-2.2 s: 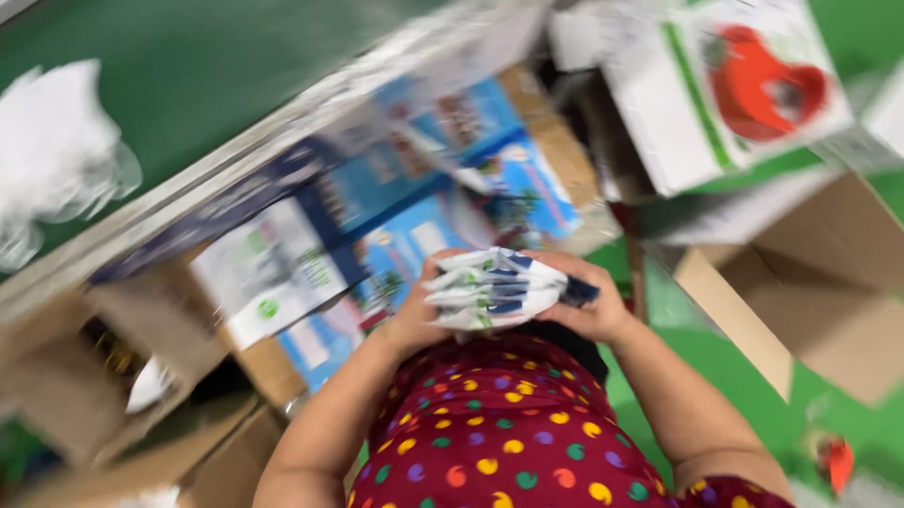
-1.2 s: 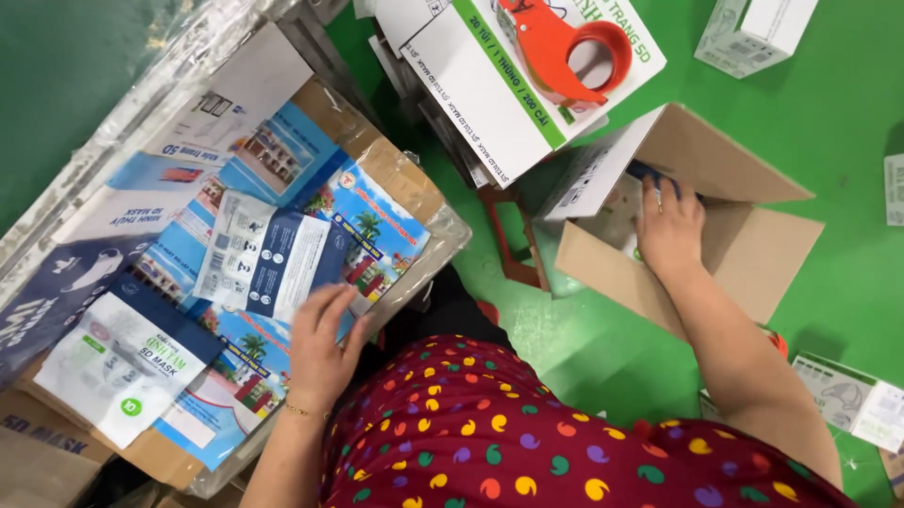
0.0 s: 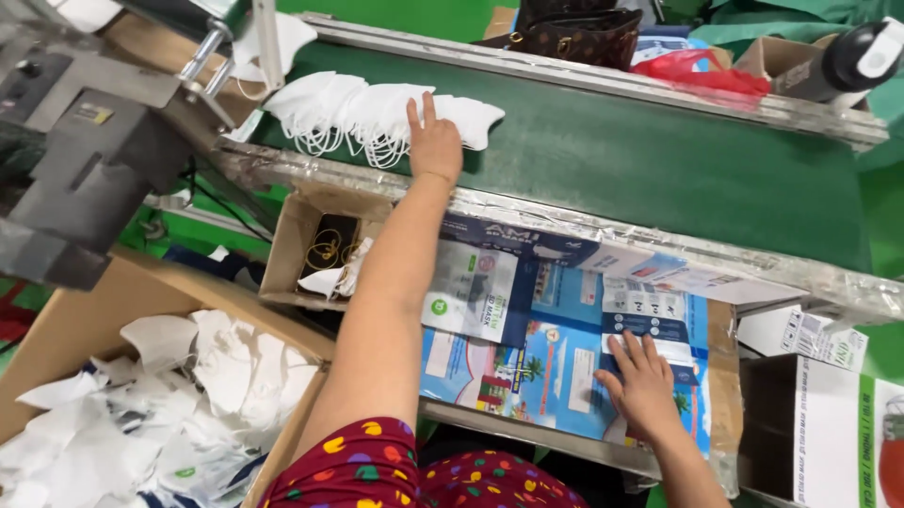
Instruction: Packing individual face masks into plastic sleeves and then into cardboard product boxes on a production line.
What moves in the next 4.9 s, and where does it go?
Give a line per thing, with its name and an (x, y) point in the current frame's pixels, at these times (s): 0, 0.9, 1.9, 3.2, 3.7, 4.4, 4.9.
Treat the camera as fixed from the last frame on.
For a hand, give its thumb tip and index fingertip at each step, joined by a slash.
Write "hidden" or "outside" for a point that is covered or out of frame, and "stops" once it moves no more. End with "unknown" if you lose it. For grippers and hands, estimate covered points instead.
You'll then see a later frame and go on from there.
white and navy mask pouch: (646, 325) (646, 325) (646, 325) (646, 325) (696, 307) (640, 383) (637, 322)
stack of white masks: (459, 120) (554, 358) (540, 353) hidden hidden hidden hidden
white and navy mask pouch: (477, 292) (477, 292) (532, 295) (565, 391) (660, 396) (660, 333) (685, 340)
left hand: (451, 134)/(443, 120) (549, 369)/(581, 318) (551, 340)/(547, 333) (590, 369)/(583, 361) (623, 330)/(641, 321) (610, 329)/(606, 296) (559, 224)/(560, 170)
right hand: (598, 376)/(612, 341) (561, 366)/(590, 323) (576, 355)/(585, 339) (595, 387)/(602, 363) (690, 418)/(676, 407) (665, 383)/(700, 376) (632, 374)/(638, 348)

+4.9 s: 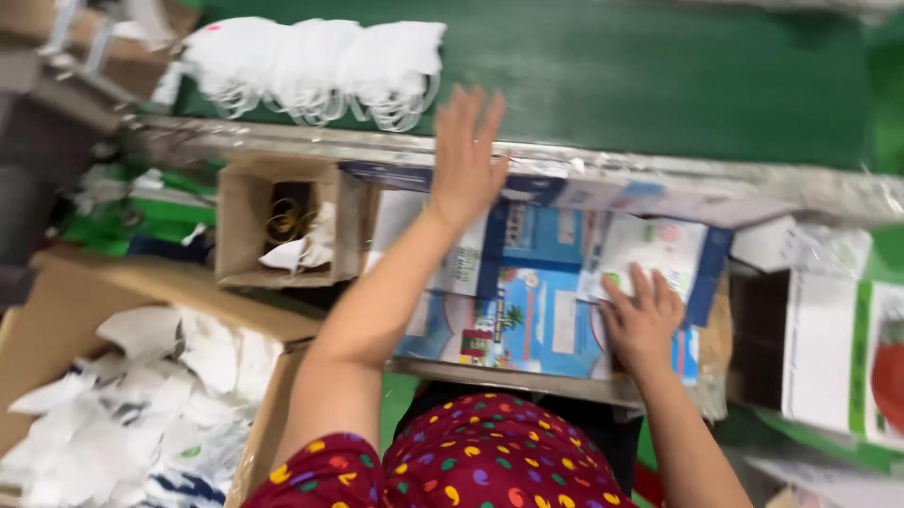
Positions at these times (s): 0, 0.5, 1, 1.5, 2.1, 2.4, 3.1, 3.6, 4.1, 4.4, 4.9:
white and navy mask pouch: (657, 264) (669, 278) stops
stack of white masks: (395, 68) (499, 137) (533, 289) (547, 308) (512, 320) (514, 295) (541, 288) hidden hidden hidden hidden
white and navy mask pouch: (438, 243) (438, 243) (438, 243) (438, 243) (429, 249) (472, 246) (510, 318) (520, 330) (648, 260) (629, 258) (635, 263)
stack of white masks: (314, 68) (314, 68) (314, 68) (314, 68) (314, 68) (314, 68) (314, 68) (314, 68) (379, 73) (392, 73) (537, 286)
left hand: (506, 163)/(494, 101) (470, 187)/(476, 171) (514, 321)/(527, 247) (495, 289)/(515, 253) (481, 250)/(478, 241) (500, 276)/(496, 269) (516, 265)/(511, 265) (531, 301)/(530, 292) (436, 127)/(403, 67) (385, 98)/(384, 84) (503, 307)/(497, 249)
right hand: (607, 305)/(610, 279) (586, 298)/(614, 245) (524, 319)/(551, 267) (560, 329)/(551, 305) (541, 348)/(519, 326) (523, 300)/(532, 277) (536, 322)/(528, 308) (543, 313)/(543, 299) (689, 275)/(707, 256) (614, 289)/(636, 256) (557, 311)/(561, 289)

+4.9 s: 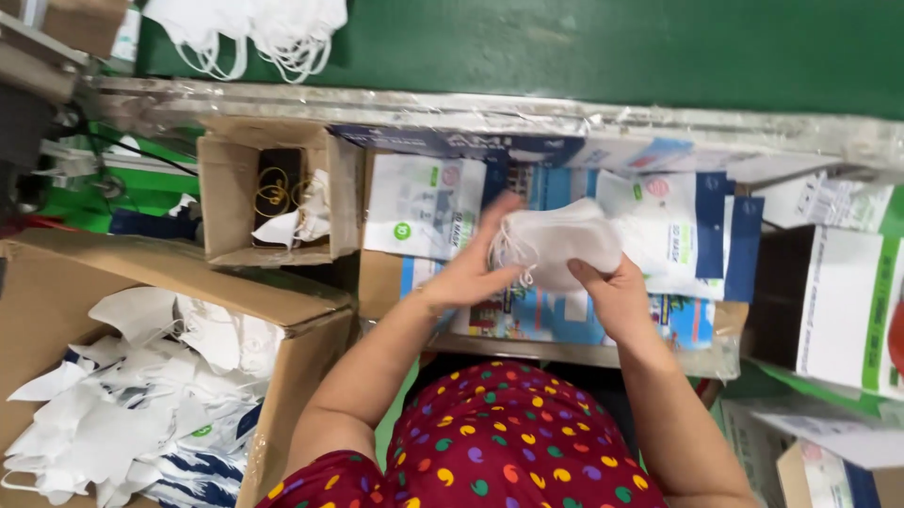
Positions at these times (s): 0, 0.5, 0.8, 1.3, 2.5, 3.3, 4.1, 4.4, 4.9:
stack of white masks: (558, 247) (558, 267) (577, 297) (512, 301) hidden hidden hidden hidden hidden
white and navy mask pouch: (428, 206) (428, 206) (424, 208) (443, 202) (549, 296) (663, 216) (668, 226) stops
stack of white masks: (299, 31) (299, 31) (299, 31) (299, 31) (299, 31) outside (527, 256) (535, 258) (556, 260)
left hand: (517, 268)/(512, 206) (514, 261)/(534, 221) (483, 223)/(482, 212) (494, 214)/(483, 210) (545, 265)/(545, 259) (318, 35)/outside (502, 274)/(508, 197) (518, 272)/(535, 220) (484, 219)/(482, 209)
right hand: (572, 272)/(575, 249) (549, 280)/(551, 257) (573, 287)/(570, 268) (527, 296)/(526, 265) (562, 293)/(566, 260) (616, 251)/(645, 211) (531, 281)/(556, 229) (523, 278)/(537, 240) (559, 283)/(553, 260)

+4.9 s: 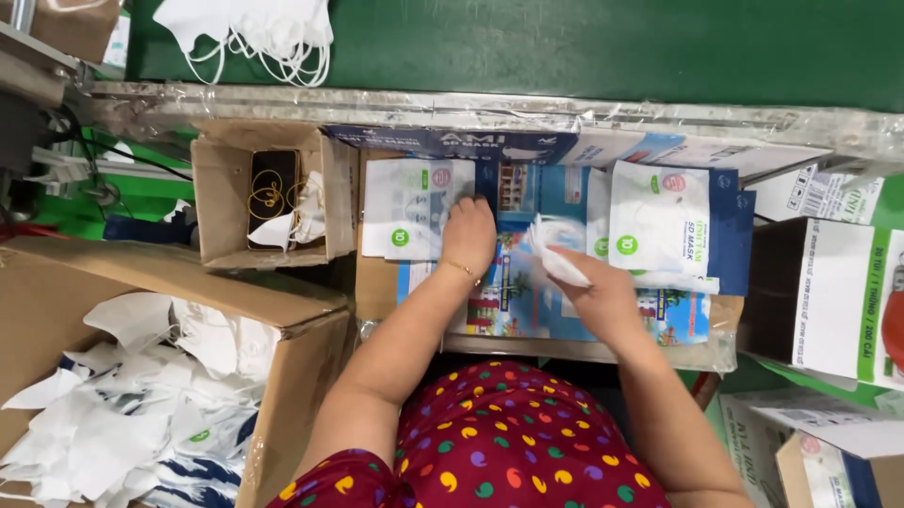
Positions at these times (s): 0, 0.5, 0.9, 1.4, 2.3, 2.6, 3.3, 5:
stack of white masks: (558, 257) (511, 284) (547, 244) (527, 259) hidden hidden hidden hidden
white and navy mask pouch: (421, 209) (420, 209) (479, 217) (503, 283) (670, 212) (644, 236) (793, 453) hidden
stack of white masks: (285, 31) (285, 31) (285, 31) (285, 31) (285, 31) (285, 31) hidden outside
left hand: (483, 218)/(481, 208) (474, 202)/(463, 193) (507, 255)/(497, 255) (513, 239)/(511, 235) (622, 206)/(585, 171) (632, 224)/(592, 197) (622, 397)/(679, 298) (286, 4)/outside
right hand: (561, 280)/(554, 256) (528, 304)/(521, 284) (532, 250)/(536, 238) (536, 292)/(533, 283) (705, 218)/(708, 209) (671, 248)/(731, 224) (848, 420)/(841, 402) (734, 343)/(763, 307)

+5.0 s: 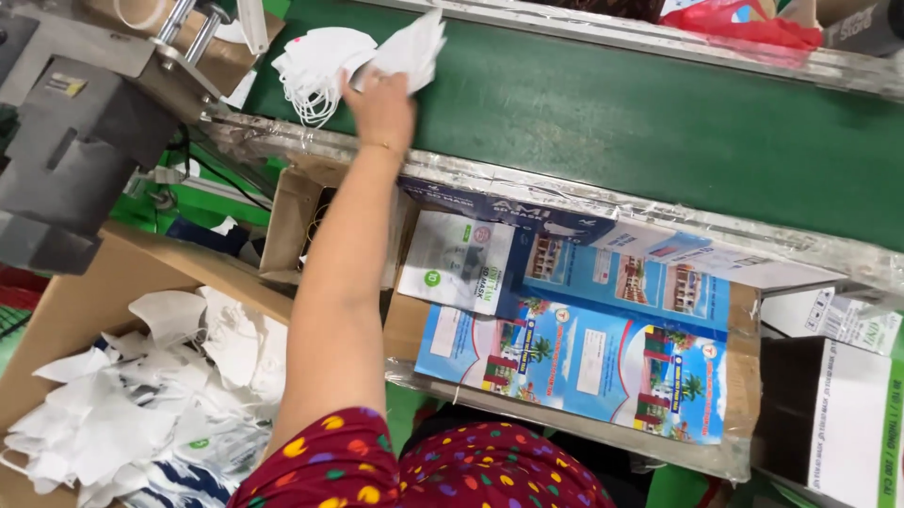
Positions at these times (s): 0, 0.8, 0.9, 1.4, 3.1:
stack of white masks: (407, 54) (571, 329) (579, 330) (629, 349) hidden
white and navy mask pouch: (463, 264) (463, 264) (463, 264) (461, 264) (545, 373)
left hand: (410, 96)/(408, 86) (541, 338)/(556, 269) (554, 354)/(589, 294) (539, 306)/(525, 289) (585, 292)/(576, 285)
right hand: (789, 479)/(822, 446) (575, 353)/(603, 316) (565, 355)/(597, 314) (657, 361)/(656, 347) (651, 341)/(651, 321)

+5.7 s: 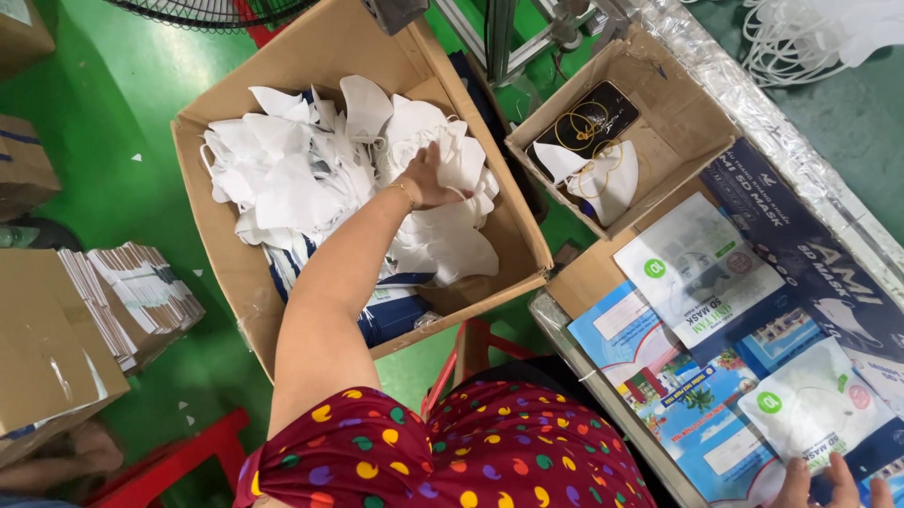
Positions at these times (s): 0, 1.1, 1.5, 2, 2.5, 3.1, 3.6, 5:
white and navy mask pouch: (819, 409) (823, 447) stops
bunch of loose white masks: (435, 155) (346, 131) (702, 337) (731, 368) (786, 425) (769, 410) (733, 370) (712, 449)
left hand: (464, 202)/(429, 139) (301, 130)/(323, 111) (660, 291)/(683, 291) (715, 340)/(720, 344) (728, 392)/(755, 404) (702, 360)/(720, 368) (705, 358)/(711, 347) (695, 413)/(743, 411)

